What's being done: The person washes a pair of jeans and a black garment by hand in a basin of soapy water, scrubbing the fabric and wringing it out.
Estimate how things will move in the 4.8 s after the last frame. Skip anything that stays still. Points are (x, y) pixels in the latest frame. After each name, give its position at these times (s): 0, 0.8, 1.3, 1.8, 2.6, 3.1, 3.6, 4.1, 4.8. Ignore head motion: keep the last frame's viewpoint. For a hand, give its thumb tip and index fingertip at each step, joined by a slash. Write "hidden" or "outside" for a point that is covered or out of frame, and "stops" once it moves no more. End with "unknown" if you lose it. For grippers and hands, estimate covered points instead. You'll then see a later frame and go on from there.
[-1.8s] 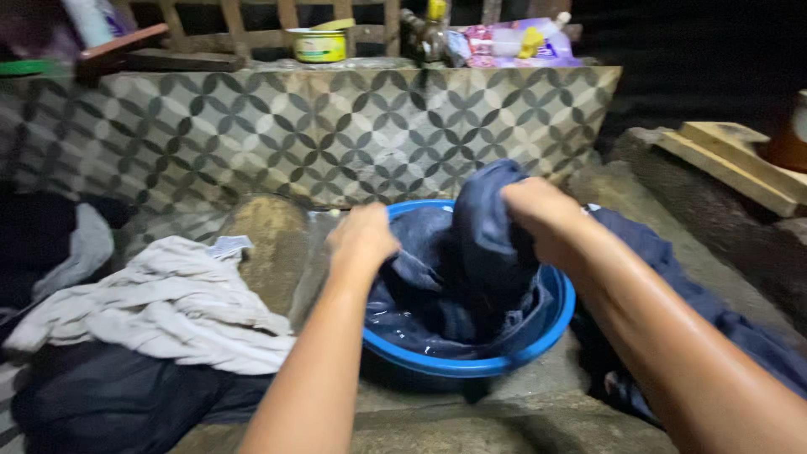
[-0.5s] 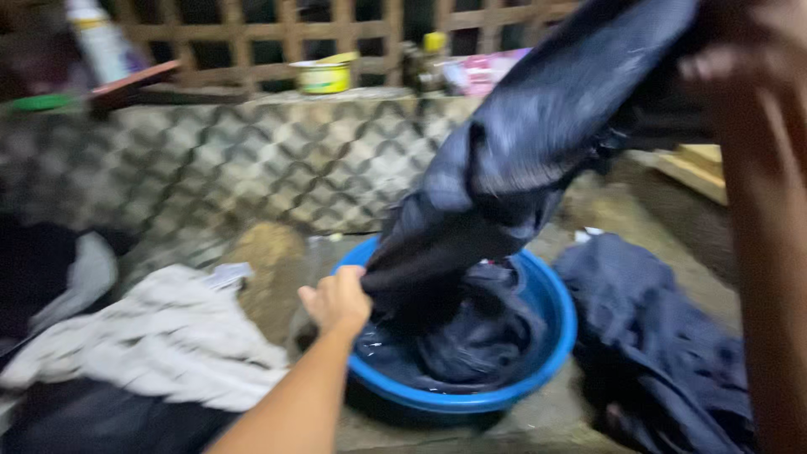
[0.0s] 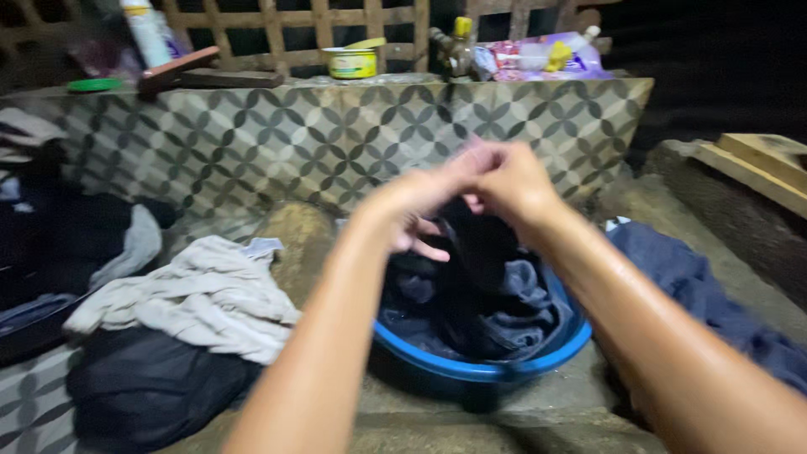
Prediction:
dark blue denim jeans: (479, 284) (493, 277) (458, 279) (456, 255) (471, 241) (457, 263) (456, 263) (480, 272) (479, 278)
left hand: (461, 165)/(454, 202) (432, 240)/(444, 222) (444, 355)/(437, 336) (453, 330)/(430, 294) (409, 195)/(435, 184) (440, 321)/(440, 317) (459, 337)/(449, 322) (439, 274)/(461, 255) (439, 245)/(450, 235)
right hand: (460, 172)/(457, 165) (541, 212)/(515, 212) (497, 347)/(482, 314) (502, 333)/(484, 308) (553, 186)/(552, 168) (487, 315)/(502, 292) (496, 327)/(491, 308) (493, 284)/(487, 275) (536, 258)/(540, 235)

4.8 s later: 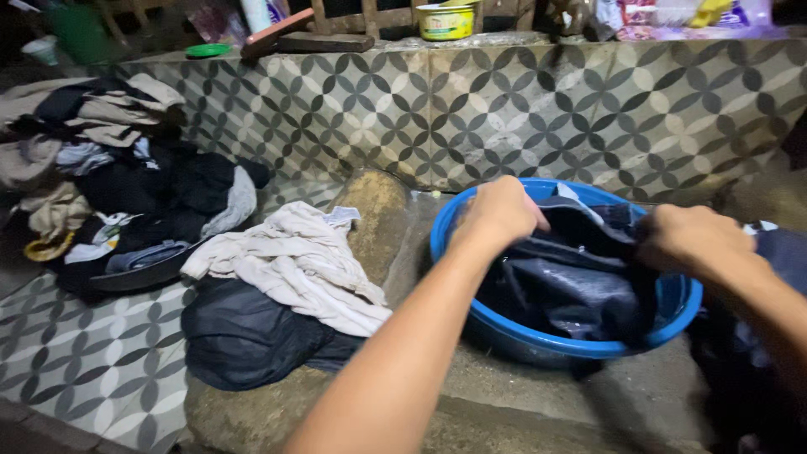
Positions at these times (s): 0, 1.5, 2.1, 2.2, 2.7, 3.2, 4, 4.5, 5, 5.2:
dark blue denim jeans: (567, 271) (540, 244) (539, 257) (536, 257) (543, 267) (556, 281) (549, 281) (546, 273) (560, 219) (528, 254)
left hand: (525, 230)/(539, 220) (533, 315)/(509, 281) (523, 342)/(512, 320) (523, 342)/(511, 323) (514, 302)/(520, 290) (471, 252)/(514, 241) (525, 288)/(448, 257) (525, 268)/(450, 268) (518, 219)/(534, 232) (522, 172)/(511, 197)
right hand: (644, 255)/(652, 229) (543, 319)/(554, 295) (528, 334)/(565, 317) (529, 313)/(567, 313) (580, 316)/(586, 307) (618, 245)/(605, 234) (602, 239)/(585, 268) (588, 230)/(572, 240) (563, 168)/(561, 158) (525, 266)/(528, 228)

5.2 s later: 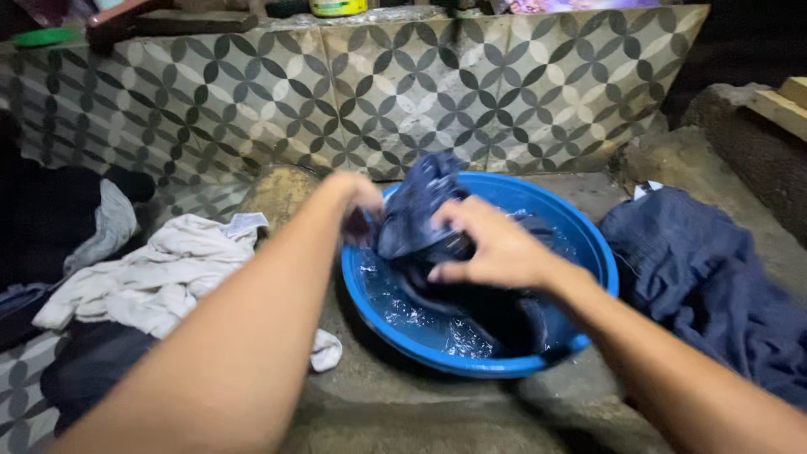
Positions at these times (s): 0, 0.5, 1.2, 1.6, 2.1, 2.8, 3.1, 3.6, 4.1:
dark blue denim jeans: (448, 252) (441, 273) (469, 283) (452, 229) (467, 254) (470, 271) (464, 271) stops
left hand: (433, 163)/(428, 189) (416, 194)/(374, 199) (425, 236)/(424, 262) (309, 169)/(301, 169) (377, 174)/(367, 155) (442, 227)/(422, 221) (437, 228)/(421, 219) (422, 285)/(411, 252) (366, 202)/(363, 179)
right hand: (441, 273)/(440, 229) (471, 257)/(456, 254) (456, 203)/(452, 219) (569, 142)/(566, 132) (536, 180)/(520, 144) (445, 246)/(456, 218) (442, 242)/(454, 210) (436, 254)/(464, 218) (520, 202)/(507, 186)

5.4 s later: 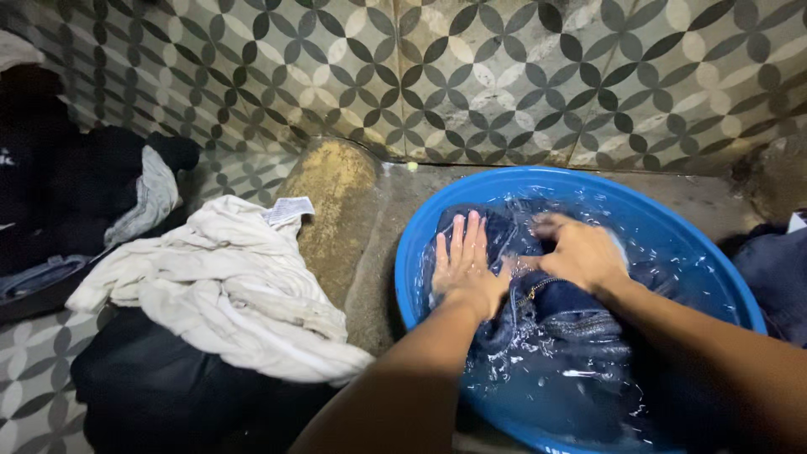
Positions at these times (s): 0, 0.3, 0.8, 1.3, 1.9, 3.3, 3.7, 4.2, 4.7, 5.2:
dark blue denim jeans: (542, 296) (545, 288) (565, 309) (598, 317) (552, 295) (552, 316) (557, 338) (549, 344) (554, 345) (554, 349)
left hand: (508, 262)/(477, 218) (510, 265)/(474, 226) (477, 280)/(464, 250) (415, 168)/(383, 184) (522, 236)/(489, 207) (500, 312)/(460, 265) (501, 325)/(458, 274) (510, 332)/(455, 276) (514, 347)/(457, 283) (512, 359)/(464, 313)
right hand: (526, 263)/(538, 233) (527, 253)/(587, 227) (633, 273)/(645, 273) outside (543, 251)/(554, 215) (586, 310)/(580, 262) (599, 352)/(587, 300) (593, 346)/(587, 301) (599, 349)/(593, 300) (603, 354)/(591, 302)

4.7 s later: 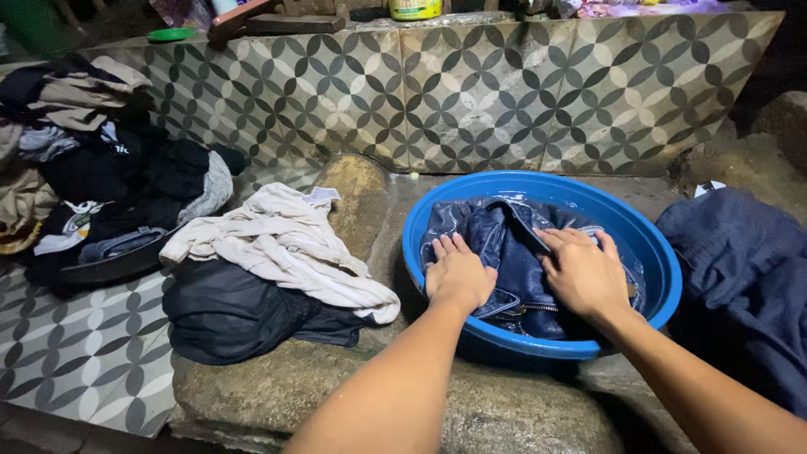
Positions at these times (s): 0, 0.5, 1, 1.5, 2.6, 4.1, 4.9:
dark blue denim jeans: (517, 265) (516, 265) (518, 260) (540, 230) (552, 254) (551, 146) (539, 155)
left hand: (491, 271)/(451, 233) (489, 273)/(456, 249) (486, 258)/(467, 268) (491, 126)/(483, 143) (569, 237)/(526, 185) (505, 203)/(464, 212) (490, 224)/(443, 223)
right hand: (544, 259)/(540, 231) (547, 263)/(539, 233) (556, 237)/(555, 223) (565, 134)/(554, 146) (563, 163)/(557, 181) outside (726, 27)/(670, 25)

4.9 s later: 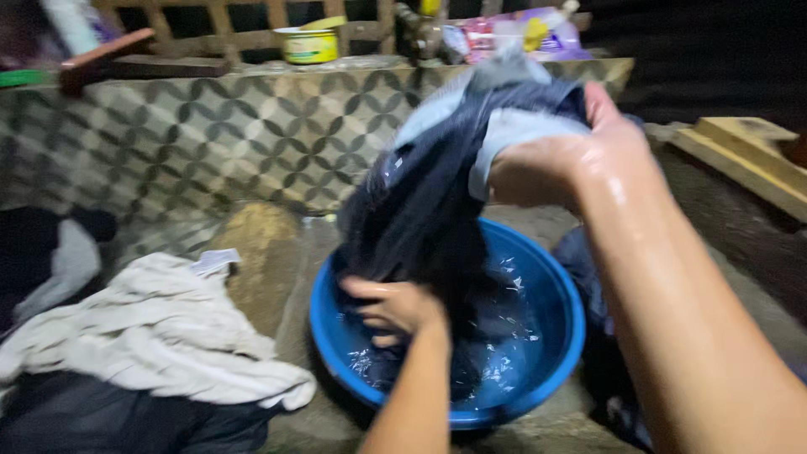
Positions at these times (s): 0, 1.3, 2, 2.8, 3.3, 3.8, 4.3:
dark blue denim jeans: (435, 208) (445, 202) (501, 212) (473, 240) (439, 231) (493, 224) (485, 238)
left hand: (399, 277)/(349, 282) (337, 260)/(369, 247) (368, 220)/(417, 258) (462, 360)/(508, 298) (484, 369)/(518, 379) (411, 385)/(454, 385) (377, 268)/(432, 287)
right hand: (579, 89)/(533, 84) (482, 202)/(443, 200) (529, 180)/(489, 180) (482, 148)/(461, 159) (427, 176)/(426, 163) (502, 173)/(496, 171) (520, 176)/(502, 178)

